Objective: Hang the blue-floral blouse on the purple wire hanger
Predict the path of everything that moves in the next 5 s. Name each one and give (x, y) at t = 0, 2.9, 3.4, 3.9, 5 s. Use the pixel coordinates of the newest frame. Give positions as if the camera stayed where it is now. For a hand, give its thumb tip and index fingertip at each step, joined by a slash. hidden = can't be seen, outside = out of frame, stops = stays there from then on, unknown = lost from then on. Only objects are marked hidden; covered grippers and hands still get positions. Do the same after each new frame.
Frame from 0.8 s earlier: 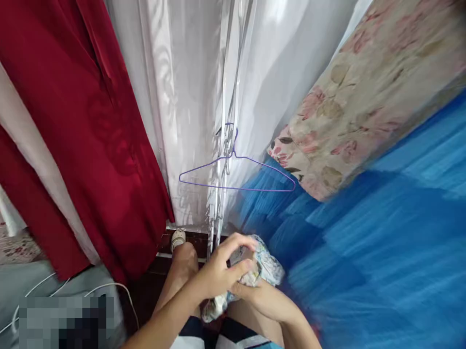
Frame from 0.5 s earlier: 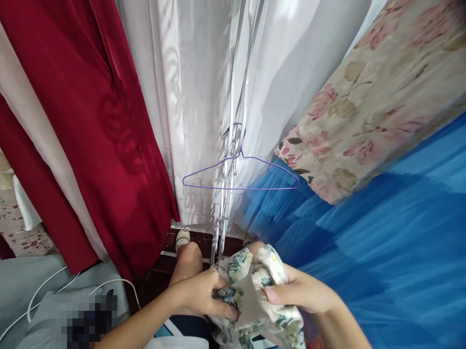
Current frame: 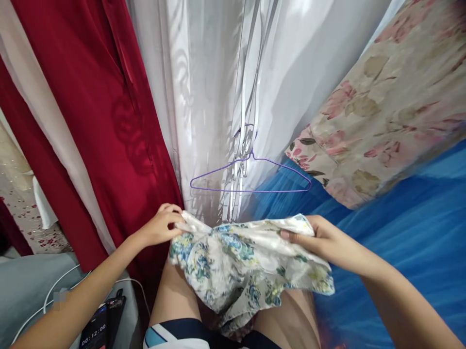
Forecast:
blue-floral white blouse: (244, 267) hidden hidden (225, 240) (226, 228)
purple wire hanger: (251, 174) hidden hidden (242, 181) (242, 181)

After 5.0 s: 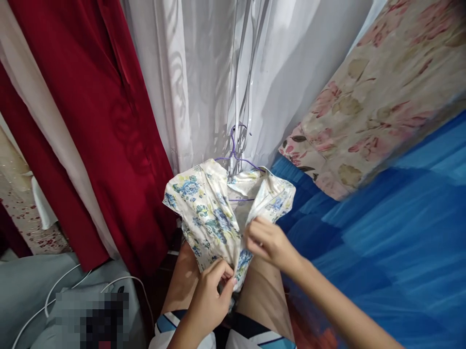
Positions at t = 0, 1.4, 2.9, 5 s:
blue-floral white blouse: (222, 221) (223, 212) (234, 232) (213, 243)
left hand: (233, 278)/(232, 285) (166, 168)/(168, 170) (194, 211)/(196, 216) unknown
right hand: (246, 235)/(251, 244) (226, 225)/(231, 231) (253, 174)/(253, 173) (275, 222)/(279, 189)

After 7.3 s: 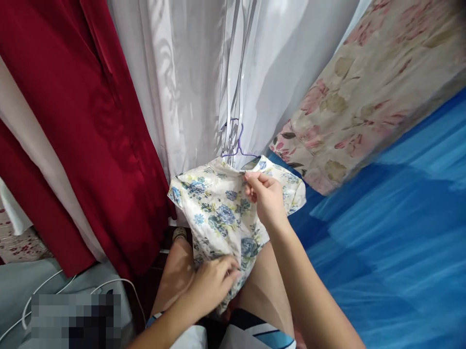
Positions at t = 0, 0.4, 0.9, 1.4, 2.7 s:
blue-floral white blouse: (229, 215) (229, 221) (232, 208) (250, 210) (230, 256)
left hand: (236, 273)/(238, 269) (246, 178)/(246, 182) (169, 182)/(173, 187) (238, 223)/(246, 226) (184, 231)/(180, 234)
right hand: (246, 172)/(246, 182) (245, 183)/(247, 191) (236, 218)/(244, 228) (239, 258)/(237, 236) (262, 219)/(260, 212)

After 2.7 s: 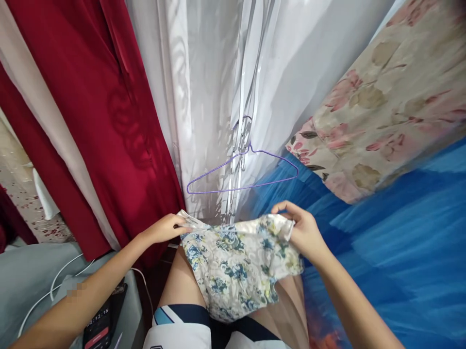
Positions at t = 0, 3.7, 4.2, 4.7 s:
blue-floral white blouse: (237, 262) hidden (215, 238) (228, 235)
purple wire hanger: (246, 169) hidden hidden (234, 180)
right hand: (274, 225)/(272, 218) outside/(206, 335) (237, 261)/(242, 268) (249, 263)/(255, 284)

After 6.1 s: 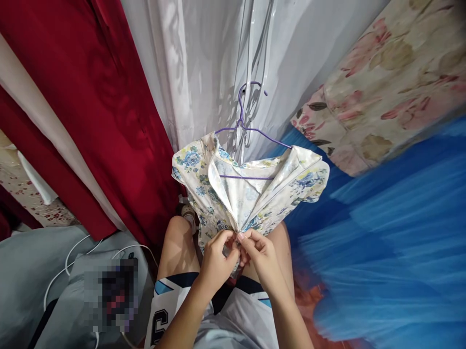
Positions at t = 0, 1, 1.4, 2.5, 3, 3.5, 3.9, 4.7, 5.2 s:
blue-floral white blouse: (240, 199) (232, 190) (233, 187) (234, 183) (234, 222) (278, 256) (256, 203) (236, 189) (238, 190)
left hand: (233, 244)/(237, 246) (229, 230)/(232, 234) (236, 215)/(241, 216) (166, 145)/(170, 148) (228, 176)/(230, 184) (274, 240)/(274, 232) (225, 197)/(223, 205) (171, 155)/(176, 160) (199, 123)/(204, 128)
right hand: (239, 234)/(240, 247) (244, 141)/(240, 146) (250, 140)/(246, 143) (229, 197)/(229, 203) (256, 234)/(255, 232) (282, 217)/(279, 217) (285, 145)/(291, 152) (276, 146)/(267, 139) (277, 157)/(268, 162)

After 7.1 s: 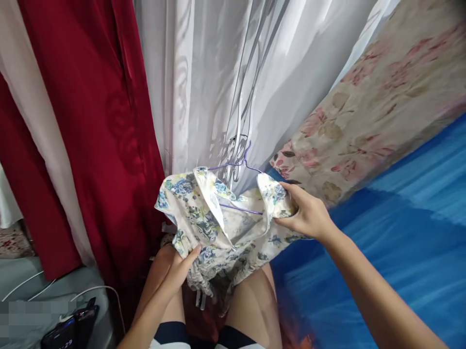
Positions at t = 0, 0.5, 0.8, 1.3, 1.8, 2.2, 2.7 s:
blue-floral white blouse: (222, 228) (227, 231) (227, 234) (242, 220) (241, 223) stops
left hand: (200, 245)/(194, 231) (195, 267)/(192, 257) (193, 274)/(184, 259) (230, 276)/(232, 277) (226, 282)/(228, 288) (223, 284)/(225, 289) (223, 286)/(224, 292)
right hand: (279, 211)/(279, 180) (232, 259)/(230, 265) (233, 260)/(232, 279) (238, 269)/(238, 288) (236, 273)/(235, 290) (233, 278)/(230, 290) (233, 282)/(231, 295)

